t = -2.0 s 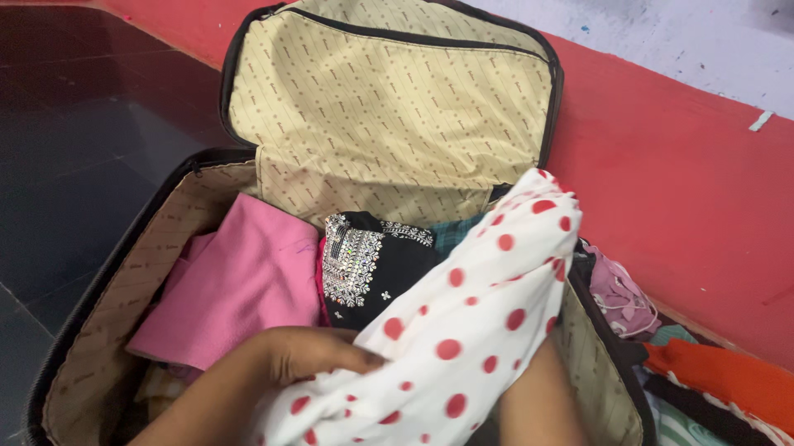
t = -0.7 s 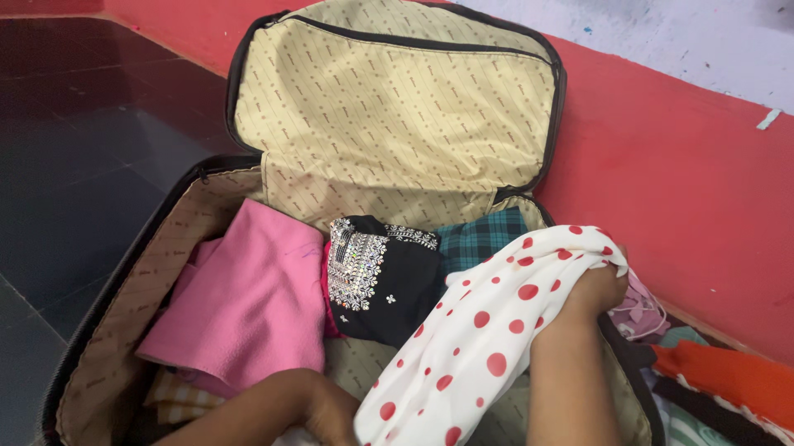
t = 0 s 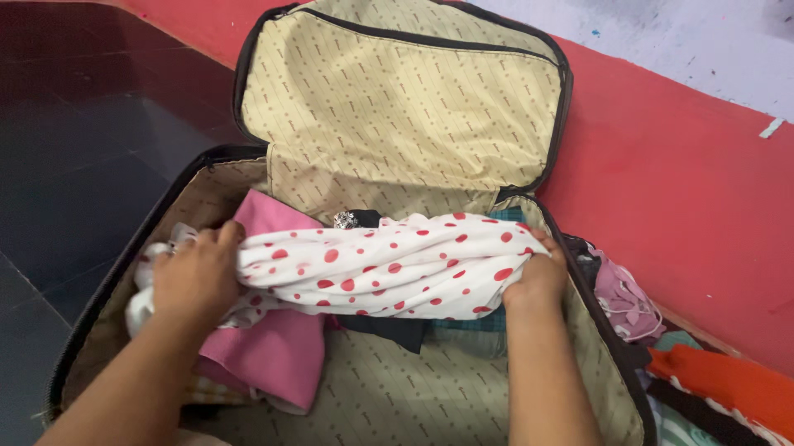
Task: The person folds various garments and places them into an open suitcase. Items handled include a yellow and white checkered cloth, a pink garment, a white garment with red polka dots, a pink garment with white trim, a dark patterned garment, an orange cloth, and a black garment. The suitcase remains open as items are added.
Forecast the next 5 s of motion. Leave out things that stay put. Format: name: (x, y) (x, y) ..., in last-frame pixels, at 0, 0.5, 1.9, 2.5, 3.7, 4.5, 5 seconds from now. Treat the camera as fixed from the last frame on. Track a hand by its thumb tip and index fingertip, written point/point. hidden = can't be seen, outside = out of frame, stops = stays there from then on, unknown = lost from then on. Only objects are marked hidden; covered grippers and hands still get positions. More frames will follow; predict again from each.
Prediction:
white garment with red polka dots: (366, 266) (365, 272) (329, 269) (290, 251) (287, 269) (275, 274) (273, 271)
left hand: (225, 263)/(234, 236) (252, 278)/(265, 253) (290, 288)/(271, 253) (277, 283)/(272, 239) (264, 292)/(272, 255) (306, 288)/(308, 243) (247, 230)/(232, 241)
right hand: (530, 251)/(533, 231) (537, 258)/(535, 243) (425, 241)/(443, 198) (283, 286)/(289, 246) (317, 269)/(336, 220) (280, 285)/(286, 236) (255, 302)/(270, 250)

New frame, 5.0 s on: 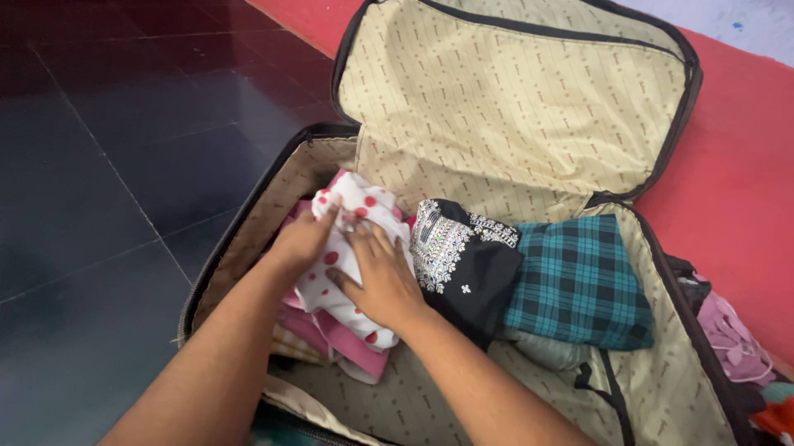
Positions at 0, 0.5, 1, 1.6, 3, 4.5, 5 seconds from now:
white garment with red polka dots: (354, 248) (352, 262) (375, 225) (454, 248) (460, 218) (511, 220) (511, 220)
pink garment with white lace trim: (732, 339) (732, 339) (732, 339) (732, 339) (732, 339) outside (464, 202)
left hand: (333, 205)/(316, 213) (323, 226)/(308, 231) (341, 191)/(332, 193) (424, 214)/(395, 185) (434, 290)/(436, 232) (711, 297)/(715, 252) (452, 167)/(458, 162)
right hand: (335, 276)/(355, 228) (379, 256)/(396, 248) (405, 237)/(423, 184) (461, 238)/(482, 212) (437, 247)/(456, 213) outside (505, 199)/(522, 137)

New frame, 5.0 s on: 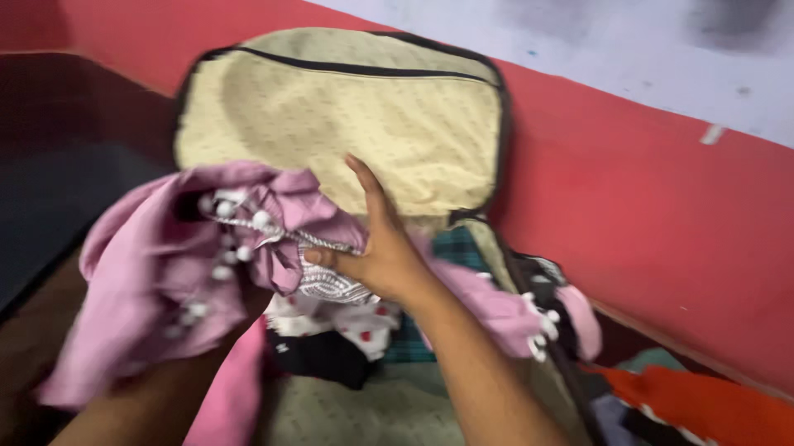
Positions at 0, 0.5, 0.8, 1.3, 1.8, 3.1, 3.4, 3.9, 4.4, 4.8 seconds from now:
pink garment with white lace trim: (248, 254) (287, 295) (278, 301) (260, 307) (261, 310) (249, 298) (221, 281) (276, 293) (235, 257) (241, 291)
left hand: (270, 216)/(293, 207) (221, 239)/(279, 248) (257, 251)/(283, 258) (217, 256)/(279, 262) (264, 271)/(278, 271) (250, 240)/(253, 226) (170, 216)/(202, 208) (213, 243)/(241, 258) (118, 223)/(178, 193) (244, 242)/(262, 240)
right hand: (312, 240)/(335, 177) (351, 238)/(331, 240) (311, 301)/(332, 322) (299, 337)/(292, 331) (326, 235)/(299, 240) (317, 238)/(307, 237) (338, 218)/(349, 199) (381, 215)/(362, 209) (338, 217)/(347, 189) (294, 240)/(294, 229)

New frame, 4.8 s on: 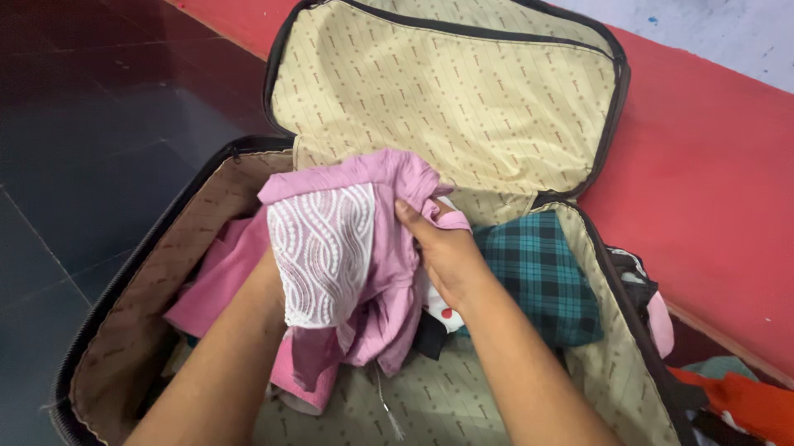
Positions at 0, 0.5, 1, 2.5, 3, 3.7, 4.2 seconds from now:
pink garment with white lace trim: (354, 254) (296, 238) (341, 253) (391, 253) (390, 226) (383, 297) (360, 301)
left hand: (339, 203)/(350, 203) (281, 168)/(288, 151) (347, 209)/(354, 195) (293, 226)/(292, 189) (232, 109)/(218, 115) (365, 227)/(360, 169) (377, 229)/(371, 148)
right hand: (399, 208)/(394, 195) (418, 214)/(427, 250) (385, 214)/(386, 221) (510, 177)/(523, 149) (587, 159)/(601, 128) (370, 218)/(383, 157) (395, 215)/(384, 197)

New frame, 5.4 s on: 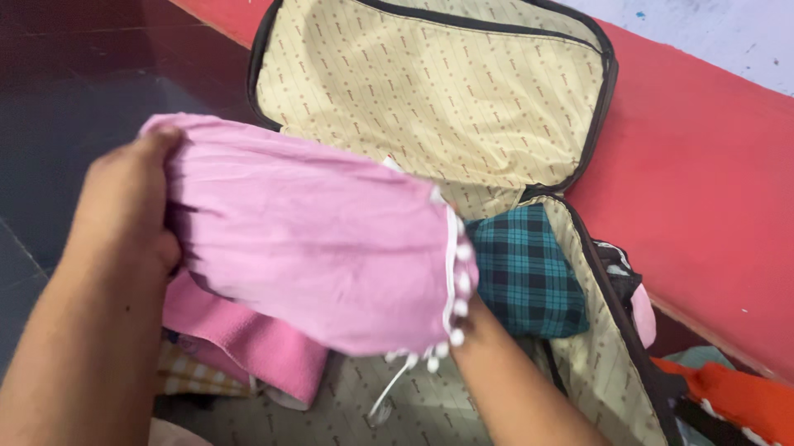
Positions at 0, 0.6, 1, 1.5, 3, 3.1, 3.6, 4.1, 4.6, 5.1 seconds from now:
pink garment with white lace trim: (316, 235) (326, 205) (403, 175) (413, 224) (413, 215) (419, 211) (457, 209) stops
dark gray garment with white motifs: (617, 270) (617, 270) (617, 270) (617, 270) (617, 270) (617, 270) (617, 270) (624, 259) (729, 216) (565, 260)
left hand: (168, 127)/(184, 135) (354, 216)/(346, 180) (401, 239)/(407, 213) (375, 281)/(355, 236) (389, 254)/(366, 205) (390, 249)/(367, 204) (389, 263)/(377, 225) (384, 253)/(374, 222) (410, 265)/(379, 194) (404, 233)/(401, 193)
right hand: (403, 227)/(383, 219) (385, 214)/(355, 201) (453, 180)/(445, 175) (412, 264)/(368, 232) (389, 250)/(411, 198) (391, 244)/(404, 193) (610, 226)/(626, 215) (663, 254)/(642, 252) (569, 211)/(577, 221) (397, 296)/(399, 202)

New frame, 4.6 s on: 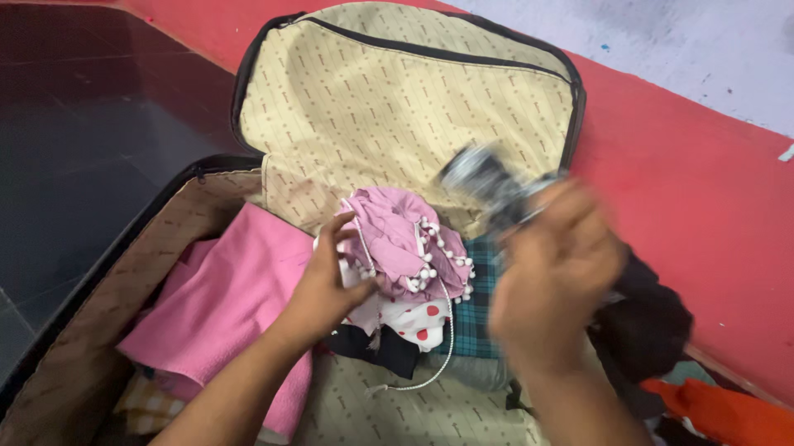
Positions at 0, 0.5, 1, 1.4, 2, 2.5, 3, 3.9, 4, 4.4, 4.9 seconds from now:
dark gray garment with white motifs: (602, 279) (518, 290) (555, 240) (274, 277) (321, 308) (326, 297) (269, 299) (319, 321) (306, 322) (312, 317) (294, 323)
left hand: (383, 290)/(351, 219) (376, 258)/(372, 219) (365, 276)/(380, 237) (346, 264)/(346, 227) (324, 278)/(333, 255) (307, 282)/(317, 259) (280, 224)/(278, 196) (341, 248)/(337, 220) (334, 250)/(331, 222) (347, 252)/(340, 213) (346, 246)/(330, 192)
right hand: (527, 238)/(533, 248) (367, 323)/(365, 232) (637, 187)/(667, 155) (370, 397)/(305, 335) (385, 243)/(372, 224) (436, 240)/(412, 244) (396, 259)/(377, 236) (411, 228)/(395, 229) (399, 238)/(397, 236) (393, 234)/(368, 232) (363, 270)/(368, 222)

